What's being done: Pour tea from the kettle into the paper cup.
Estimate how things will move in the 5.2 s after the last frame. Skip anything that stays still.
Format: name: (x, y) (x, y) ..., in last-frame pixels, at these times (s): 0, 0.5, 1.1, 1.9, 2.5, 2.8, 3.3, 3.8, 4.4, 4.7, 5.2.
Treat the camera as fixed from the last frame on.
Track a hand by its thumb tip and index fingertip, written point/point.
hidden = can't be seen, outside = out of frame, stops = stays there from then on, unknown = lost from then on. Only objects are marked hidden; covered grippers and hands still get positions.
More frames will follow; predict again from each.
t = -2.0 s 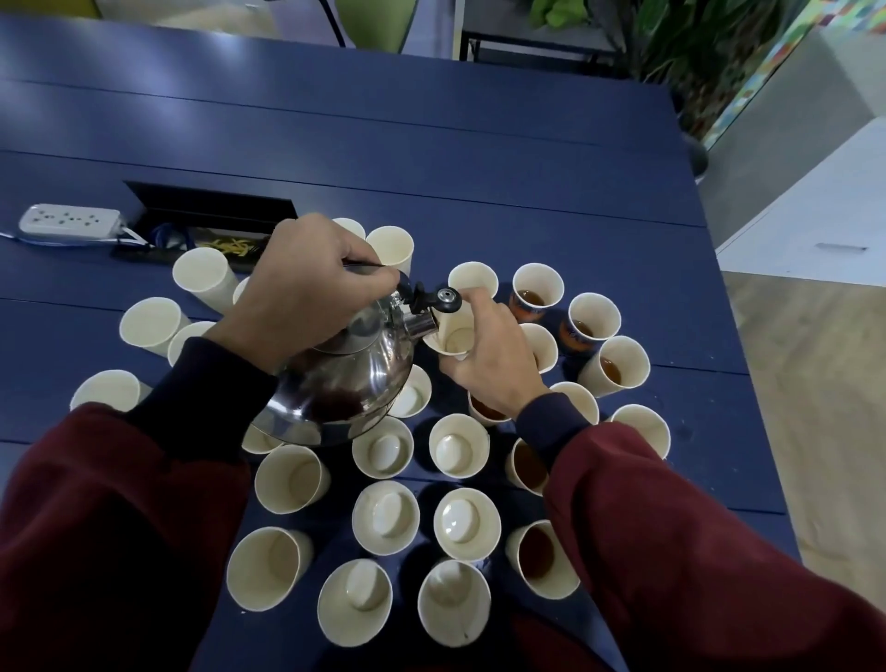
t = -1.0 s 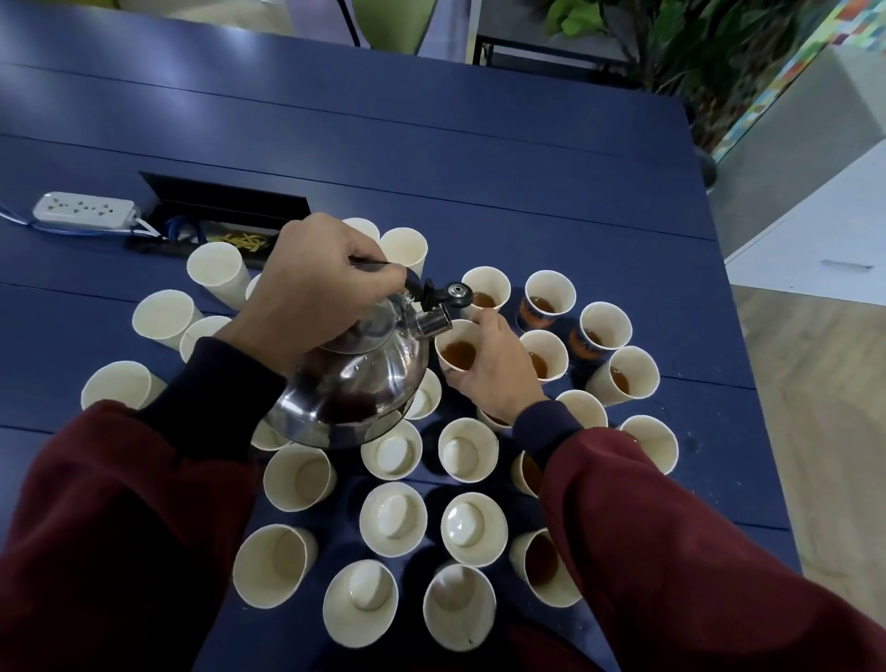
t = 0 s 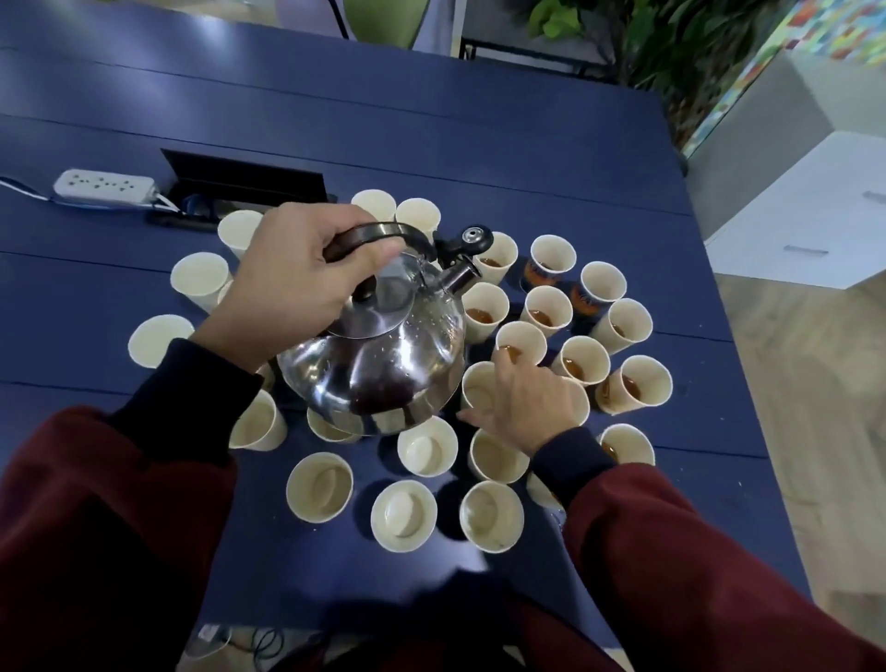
stainless steel kettle: (377, 346) (393, 369) (408, 435) (406, 432) (402, 429) (407, 442) (392, 491) (402, 566) (427, 567) (443, 571) (440, 569)
left hand: (397, 236)/(386, 257) (410, 260)/(415, 289) (450, 321)/(441, 344) (462, 322)/(442, 335) (448, 323)/(425, 343) (442, 336)/(428, 368) (429, 372)/(434, 388) (471, 442)/(468, 440) (491, 436)/(482, 445) (519, 444)/(485, 446) (512, 445)/(474, 444)
right hand: (462, 405)/(500, 360) (481, 394)/(504, 347) (481, 403)/(486, 351) (475, 409)/(478, 359) (472, 413)/(477, 368) (479, 415)/(493, 350) (510, 476)/(504, 411) (487, 494)/(497, 428) (493, 486)/(500, 427) (494, 486)/(500, 422) (492, 487)/(507, 432)

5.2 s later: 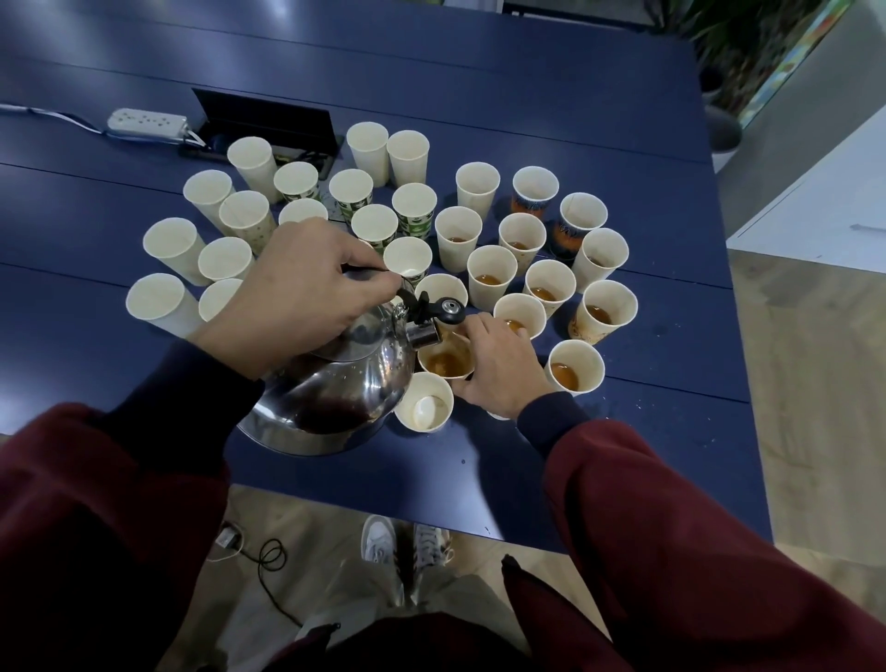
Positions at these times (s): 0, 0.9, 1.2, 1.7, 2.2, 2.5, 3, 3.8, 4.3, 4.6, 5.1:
stainless steel kettle: (328, 374) (284, 396) (257, 437) (280, 485) (297, 524) (297, 518) (296, 509) (293, 503) (316, 484) (353, 421) (415, 352)
white paper cup: (424, 402) (424, 402) (422, 400) (430, 421) (437, 427) (438, 424) (436, 420) (437, 416) (442, 422) stops
left hand: (394, 269)/(378, 286) (330, 289)/(337, 296) (321, 334)/(323, 346) (321, 373)/(322, 381) (345, 397)/(347, 401) (354, 404)/(358, 403) (367, 391)/(352, 392) (358, 378)/(349, 383) (319, 336)/(319, 371) (288, 295)/(353, 314) (387, 269)/(420, 294)
right hand: (437, 378)/(459, 332) (439, 421)/(465, 372) (397, 430)/(447, 388) (421, 449)/(446, 401) (417, 453)/(443, 399) (425, 445)/(446, 399) (424, 444)/(444, 396) (420, 448)/(447, 391) (478, 371)/(486, 353) (388, 273)/(418, 349) (433, 250)/(424, 301)

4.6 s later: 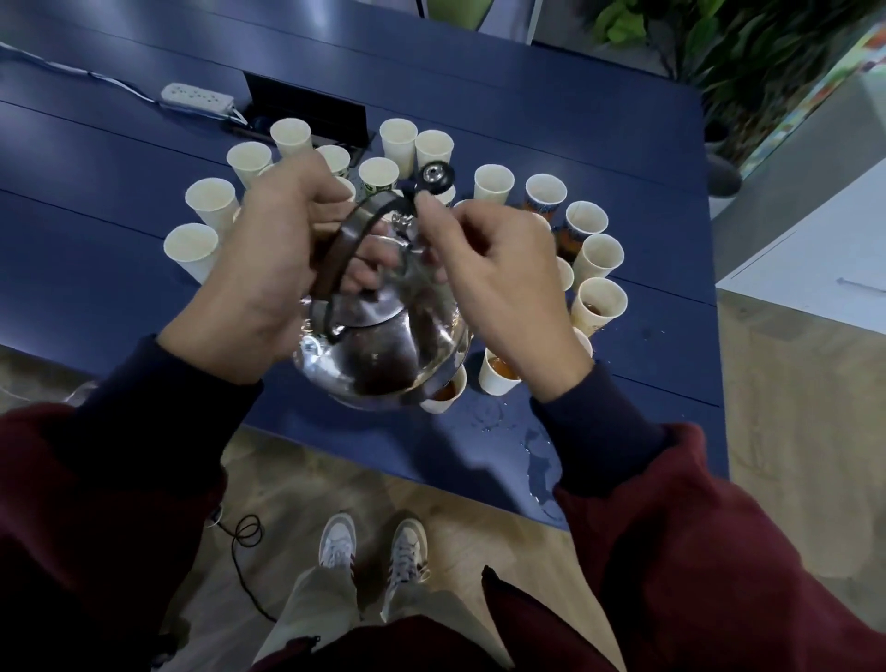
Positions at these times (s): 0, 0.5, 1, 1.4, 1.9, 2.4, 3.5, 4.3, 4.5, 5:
stainless steel kettle: (381, 316) (435, 277) (465, 308) (443, 289) (449, 284) (454, 290) (454, 295) (433, 298) (432, 294) (462, 246)
white paper cup: hidden (351, 354) (363, 345) (368, 340) (372, 331) (374, 345) (373, 352) (378, 351) (376, 353) (373, 364)
left hand: (349, 193)/(391, 230) (423, 196)/(445, 225) (375, 365)/(359, 315) (376, 358)/(357, 314) (376, 348)/(356, 310) (383, 365)/(357, 313) (390, 362)/(354, 318) (380, 363)/(355, 327) (379, 361)/(355, 336) (406, 320)/(379, 290)
right hand: (425, 195)/(439, 267) (460, 193)/(448, 235) (469, 201)/(498, 250) (440, 201)/(468, 243) (419, 202)/(444, 239) (412, 214)/(438, 250) (406, 221)/(440, 255) (414, 216)/(435, 249) (427, 194)/(452, 236) (426, 165)/(451, 196)

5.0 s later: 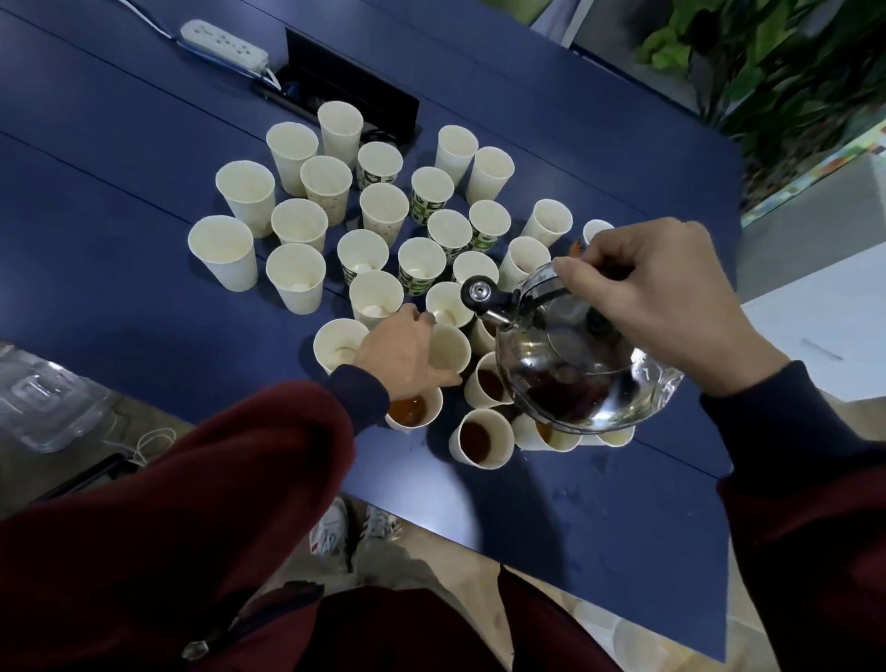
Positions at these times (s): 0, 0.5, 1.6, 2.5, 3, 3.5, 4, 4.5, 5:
stainless steel kettle: (584, 353) (588, 357) (598, 343) (578, 285) (578, 291) (585, 296) (578, 283) (578, 286) (591, 265)
left hand: (462, 376)/(430, 332) (458, 373)/(433, 328) (459, 366)/(430, 323) (470, 319)/(437, 283) (459, 300)/(442, 288) (434, 274)/(429, 276) (424, 267)/(419, 264) (425, 262)/(417, 262) (458, 259)/(491, 241)
right hand: (560, 256)/(580, 294) (550, 270)/(572, 299) (551, 256)/(572, 287) (551, 214)/(578, 243) (547, 218)/(567, 247) (555, 225)/(575, 251) (545, 217)/(575, 245) (556, 210)/(576, 239) (579, 178)/(597, 215)

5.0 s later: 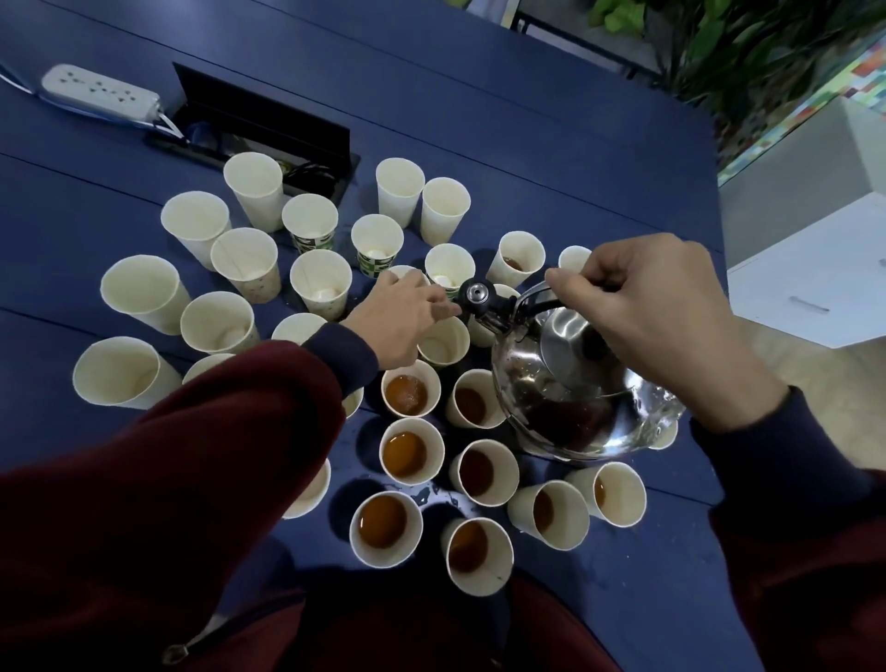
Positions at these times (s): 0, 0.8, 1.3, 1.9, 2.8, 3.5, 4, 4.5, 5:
stainless steel kettle: (581, 380) (587, 376) (592, 382) (590, 375) (592, 288) (573, 261) (591, 274) (588, 246) (552, 129)
green patterned paper cup: (443, 341) (443, 341) (461, 351) (462, 340) (450, 341) stops
left hand: (419, 333)/(456, 303) (429, 326)/(453, 299) (458, 373)/(452, 330) (461, 365)/(455, 317) (452, 297)/(431, 259) (458, 288)/(434, 259) (464, 295)/(435, 258) (466, 263)/(429, 229) (430, 201)/(409, 171)
right hand: (552, 265)/(581, 312) (548, 281)/(574, 316) (554, 287)/(578, 318) (556, 271)/(579, 304) (602, 172)/(620, 218) (539, 153)/(558, 187) (550, 165)/(567, 190) (575, 130)/(595, 172) (584, 14)/(587, 24)

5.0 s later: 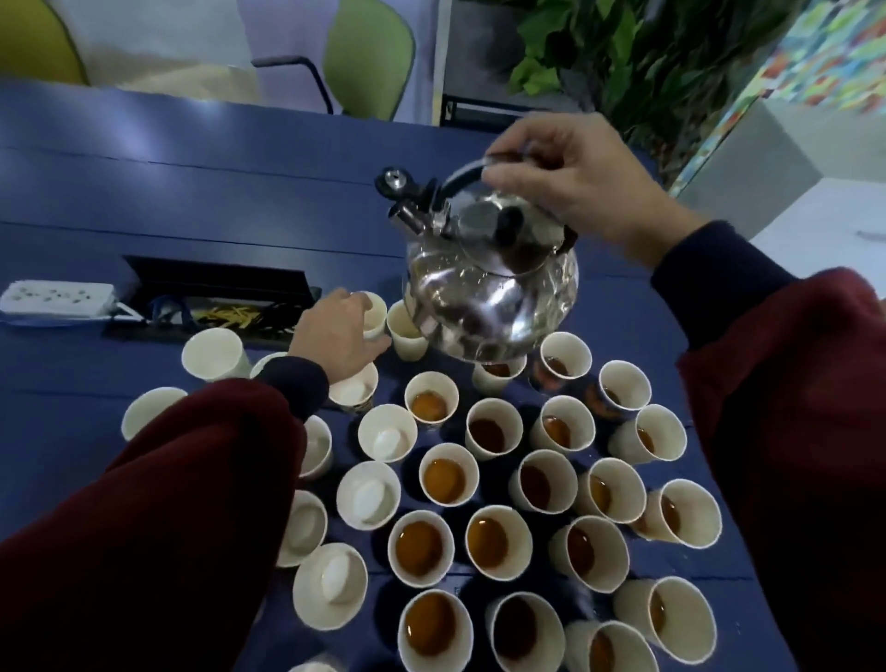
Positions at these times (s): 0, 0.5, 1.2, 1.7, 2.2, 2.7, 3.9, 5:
stainless steel kettle: (490, 273) (510, 257) (555, 314) (547, 319) (548, 323) (515, 308) (441, 315) (439, 310)
tall white paper cup: (407, 330) (413, 323) (425, 350) stops
left hand: (391, 337)/(364, 310) (428, 344)/(394, 286) (446, 364)/(417, 346) (448, 365)/(417, 335) (445, 366)/(413, 333) (387, 339)/(353, 310) (379, 340)/(347, 307) (378, 344)/(345, 321)
right hand: (489, 173)/(495, 174) (471, 154)/(502, 185) (497, 225)/(532, 245) (485, 235)/(511, 253) (489, 232)/(515, 252) (475, 178)/(509, 217) (384, 210)/(411, 234) (405, 197)/(436, 235)

